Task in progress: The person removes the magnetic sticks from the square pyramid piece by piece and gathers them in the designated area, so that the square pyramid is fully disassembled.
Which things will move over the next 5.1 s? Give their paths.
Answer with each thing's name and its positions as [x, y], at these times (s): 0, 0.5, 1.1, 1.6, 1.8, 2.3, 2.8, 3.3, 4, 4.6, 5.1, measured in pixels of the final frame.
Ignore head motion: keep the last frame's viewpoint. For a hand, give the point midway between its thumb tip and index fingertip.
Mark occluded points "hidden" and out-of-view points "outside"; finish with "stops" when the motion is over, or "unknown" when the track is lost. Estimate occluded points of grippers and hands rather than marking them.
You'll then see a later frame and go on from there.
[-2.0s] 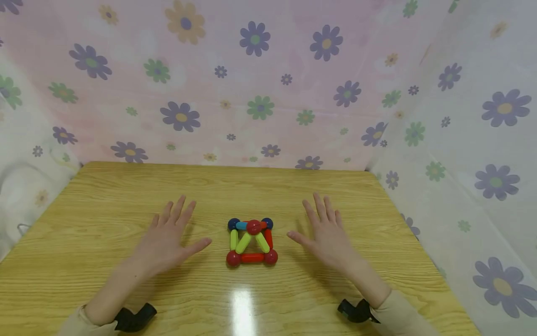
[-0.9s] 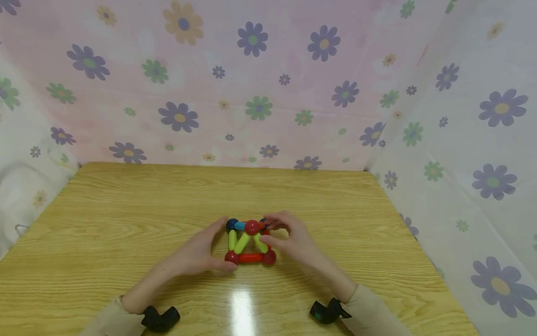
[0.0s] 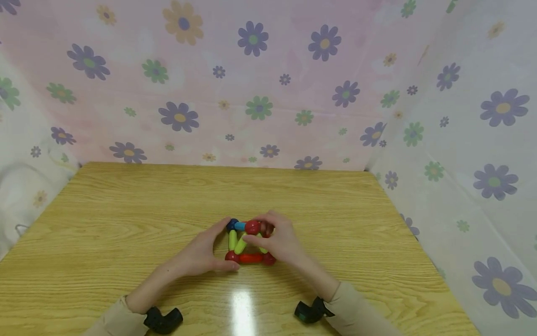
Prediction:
red magnetic ball: [253, 228] [253, 227] [253, 227] [253, 227] [254, 227] [256, 226] [262, 220] [267, 217] [274, 206] [276, 196] [276, 190]
right hand: [251, 233] [250, 234] [248, 233] [249, 231] [250, 231] [252, 229] [260, 222] [268, 219] [277, 206] [280, 196] [281, 189]

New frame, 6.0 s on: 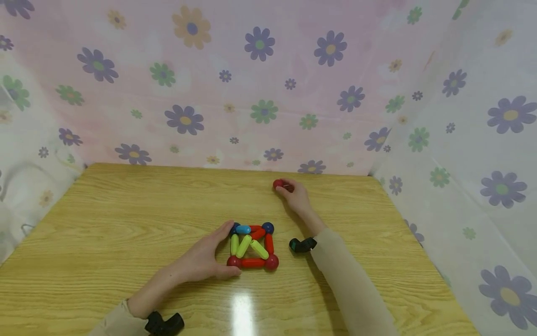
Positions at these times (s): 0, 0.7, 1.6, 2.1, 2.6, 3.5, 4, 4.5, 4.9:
right hand: [283, 184] [283, 183] [282, 184] [282, 185] [283, 185] [287, 185] [293, 193] [285, 190] [284, 189]

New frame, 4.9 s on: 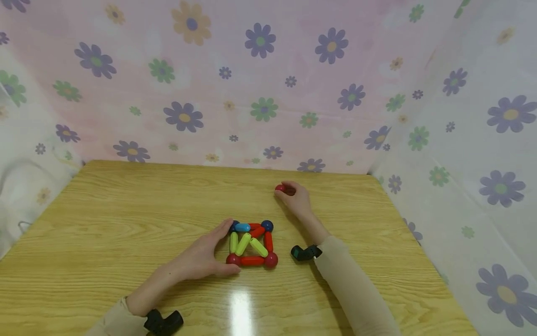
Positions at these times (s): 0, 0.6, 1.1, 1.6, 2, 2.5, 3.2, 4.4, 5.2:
yellow-green magnetic stick: [258, 247] [258, 247] [258, 247] [258, 247] [258, 247] [258, 247] [258, 247] [259, 247] [286, 250]
right hand: [283, 187] [284, 188] [284, 188] [284, 189] [284, 189] [287, 189] [281, 214] [264, 252] [281, 258]

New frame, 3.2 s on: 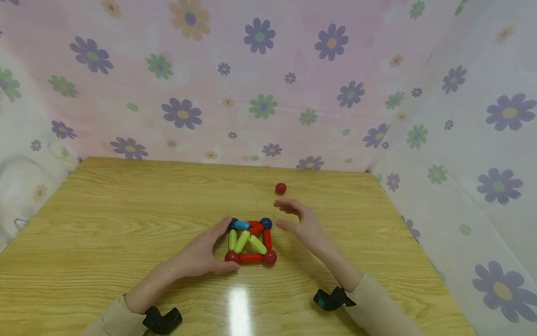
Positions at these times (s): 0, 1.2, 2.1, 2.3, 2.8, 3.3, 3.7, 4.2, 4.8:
yellow-green magnetic stick: [258, 245] [258, 244] [285, 248] [286, 248] [288, 247] [300, 202] [301, 188] [298, 197] [295, 198]
right hand: [280, 212] [263, 249] [280, 255] [281, 256] [282, 254] [296, 204] [301, 189] [304, 195] [304, 197]

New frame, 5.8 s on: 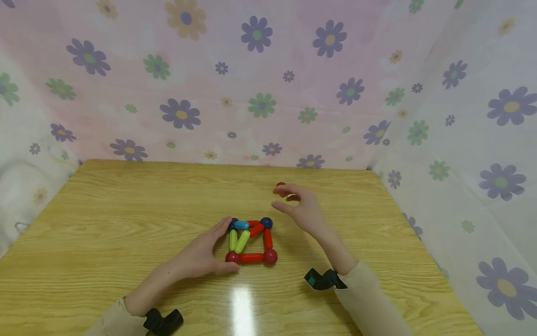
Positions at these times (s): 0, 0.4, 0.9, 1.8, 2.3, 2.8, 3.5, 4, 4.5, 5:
red magnetic stick: [257, 229] [257, 229] [257, 229] [255, 231] [256, 231] [259, 228] [279, 220] [284, 222] stops
right hand: [278, 198] [270, 214] [265, 224] [259, 235] [259, 235] [263, 232] [276, 224] stops

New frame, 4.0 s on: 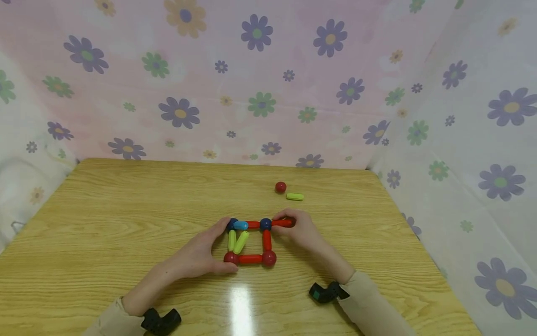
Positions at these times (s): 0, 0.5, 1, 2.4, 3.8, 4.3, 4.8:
red magnetic stick: [284, 222] [284, 222] [284, 222] [301, 196] [296, 201] stops
right hand: [276, 226] [276, 226] [277, 226] [305, 196] [307, 202] [308, 201] [291, 202]

